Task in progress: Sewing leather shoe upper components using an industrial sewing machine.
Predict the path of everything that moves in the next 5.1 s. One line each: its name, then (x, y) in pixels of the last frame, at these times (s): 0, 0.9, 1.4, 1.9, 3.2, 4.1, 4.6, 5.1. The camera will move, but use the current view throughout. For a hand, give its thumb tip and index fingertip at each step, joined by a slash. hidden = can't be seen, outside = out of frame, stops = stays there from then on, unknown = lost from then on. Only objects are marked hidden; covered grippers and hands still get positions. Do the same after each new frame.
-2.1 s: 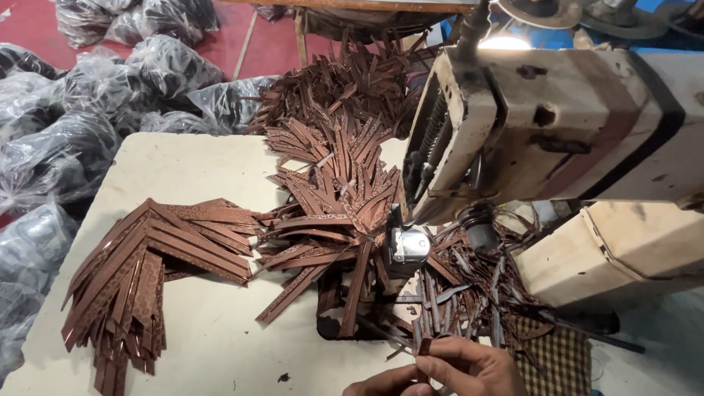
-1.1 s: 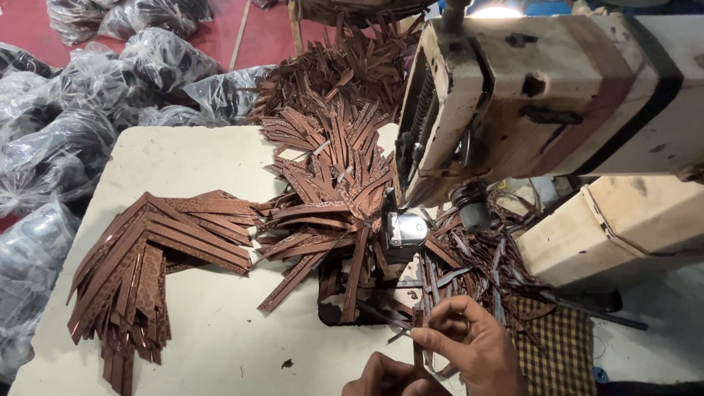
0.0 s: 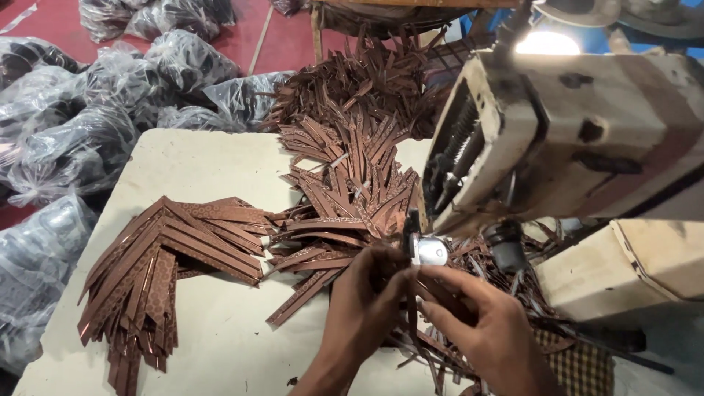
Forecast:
thin brown leather strip: (412, 308) (409, 303) (413, 299) (414, 284) (406, 216) hidden hidden hidden
V-shaped brown leather upper: (442, 295) (448, 289) (435, 274) (434, 261) (415, 269) (379, 263) (392, 229) (389, 227)
left hand: (412, 276)/(405, 263) (411, 274)/(399, 267) (414, 280)/(407, 268) (410, 279)/(409, 243) (393, 265)/(403, 269) (410, 290)/(408, 256) (396, 243)/(404, 271) (390, 232)/(392, 237)
right hand: (427, 316)/(424, 269) (419, 314)/(413, 283) (424, 311)/(419, 298) (430, 286)/(421, 263) (438, 297)/(425, 283) (570, 312)/(572, 294) unknown

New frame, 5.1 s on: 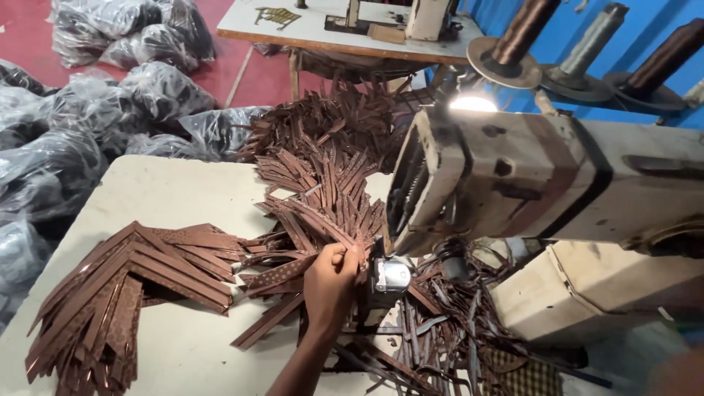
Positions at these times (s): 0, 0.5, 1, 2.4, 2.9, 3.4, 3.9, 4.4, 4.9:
thin brown leather strip: hidden hidden hidden hidden hidden (381, 361) (364, 361) (369, 351) (354, 364)
V-shaped brown leather upper: hidden hidden hidden hidden hidden (135, 246) (308, 357) (393, 385) (375, 371)
left hand: (355, 249)/(356, 254) (337, 322)/(328, 317) (343, 359)/(338, 350) (361, 390)/(358, 379) (302, 339)/(306, 330) (135, 264)/(131, 256) (272, 353)/(279, 331) (367, 382)/(368, 372) (350, 367)/(355, 353)

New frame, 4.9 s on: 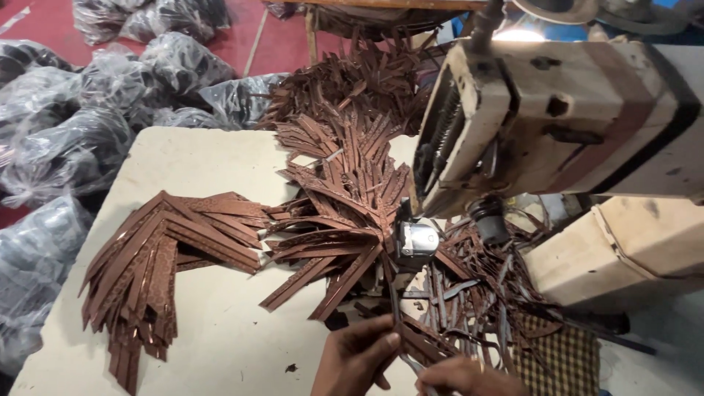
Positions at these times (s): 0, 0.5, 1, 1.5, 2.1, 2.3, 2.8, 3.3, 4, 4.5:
thin brown leather strip: (398, 335) (421, 338) (425, 347) (428, 353) (427, 342) (416, 327) (424, 289) (409, 271) (411, 277) (417, 303)
V-shaped brown leather upper: (420, 343) (434, 382) (429, 389) (441, 390) (439, 386) (432, 371) (447, 320) (436, 277) (437, 276) (432, 264)
left hand: (395, 338)/(399, 324) (418, 375)/(424, 356) (420, 382)/(421, 367) (420, 370)/(416, 377) (424, 384)/(416, 376) (415, 361)/(404, 353) (420, 298)/(406, 283) (408, 255)/(403, 246) (407, 256)/(400, 255) (408, 258)/(409, 244)
right hand: (431, 391)/(429, 379) (426, 359)/(422, 351) (425, 357)/(429, 331) (431, 336)/(425, 332) (432, 330)/(426, 320) (434, 362)/(427, 353) (440, 340)/(427, 281) (428, 291)/(422, 244) (428, 291)/(423, 248) (419, 290)/(412, 280)

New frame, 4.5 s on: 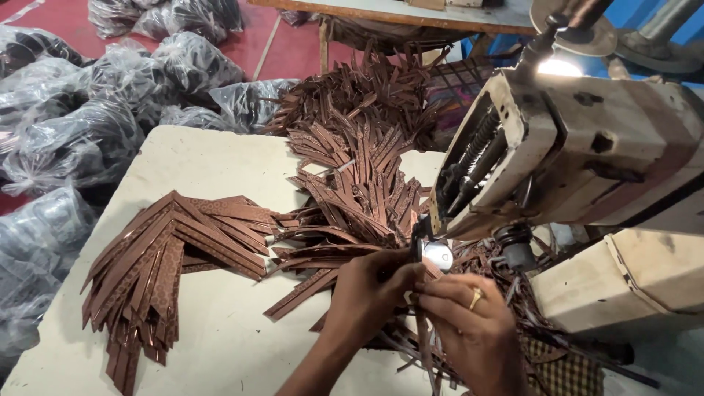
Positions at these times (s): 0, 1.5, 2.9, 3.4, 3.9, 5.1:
V-shaped brown leather upper: (438, 279) (424, 270) (389, 259) (395, 241) (402, 235) (373, 237)
left hand: (413, 272)/(414, 257) (412, 271)/(406, 258) (402, 258)/(415, 261) (407, 249)/(418, 271) (400, 240)/(407, 258) (410, 358)/(408, 360)
right hand: (425, 305)/(419, 295) (436, 303)/(437, 277) unknown

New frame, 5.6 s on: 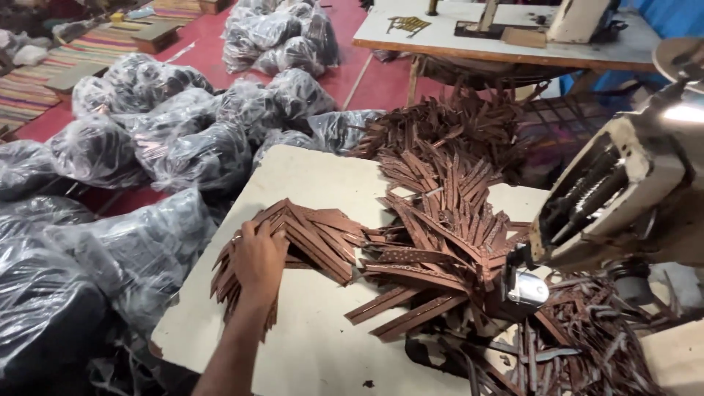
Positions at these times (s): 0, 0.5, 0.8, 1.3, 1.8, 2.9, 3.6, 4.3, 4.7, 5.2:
thin brown leather strip: (478, 381) (476, 379) (470, 358) (483, 367) (480, 390) outside outside outside outside (490, 357)
V-shaped brown leather upper: (280, 220) (293, 228) (469, 387) outside (512, 394) outside outside outside outside outside
left hand: (281, 234)/(268, 227) (284, 245)/(272, 235) (437, 360)/(450, 361) (491, 388)/(486, 385) (483, 387)/(490, 381) outside outside outside outside (498, 393)/(482, 375)

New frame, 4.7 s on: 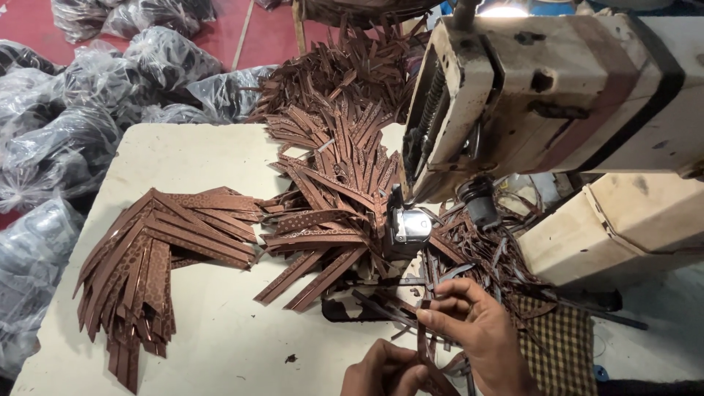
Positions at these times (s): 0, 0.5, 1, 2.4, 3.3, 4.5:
thin brown leather strip: (424, 332) (399, 302) (411, 312) (388, 274) stops
V-shaped brown leather upper: (436, 378) (424, 343) (435, 336) (420, 263) (420, 260) (419, 254)
left hand: (423, 373)/(410, 368) (404, 334)/(391, 321) (411, 328)/(404, 310) (392, 247)/(387, 237) (395, 248)/(389, 238) (398, 253)/(393, 237)
right hand: (427, 320)/(434, 297) (420, 353)/(415, 338) (416, 359)/(411, 308) (405, 275)/(406, 233) (405, 275)/(406, 234) (403, 271)/(403, 256)

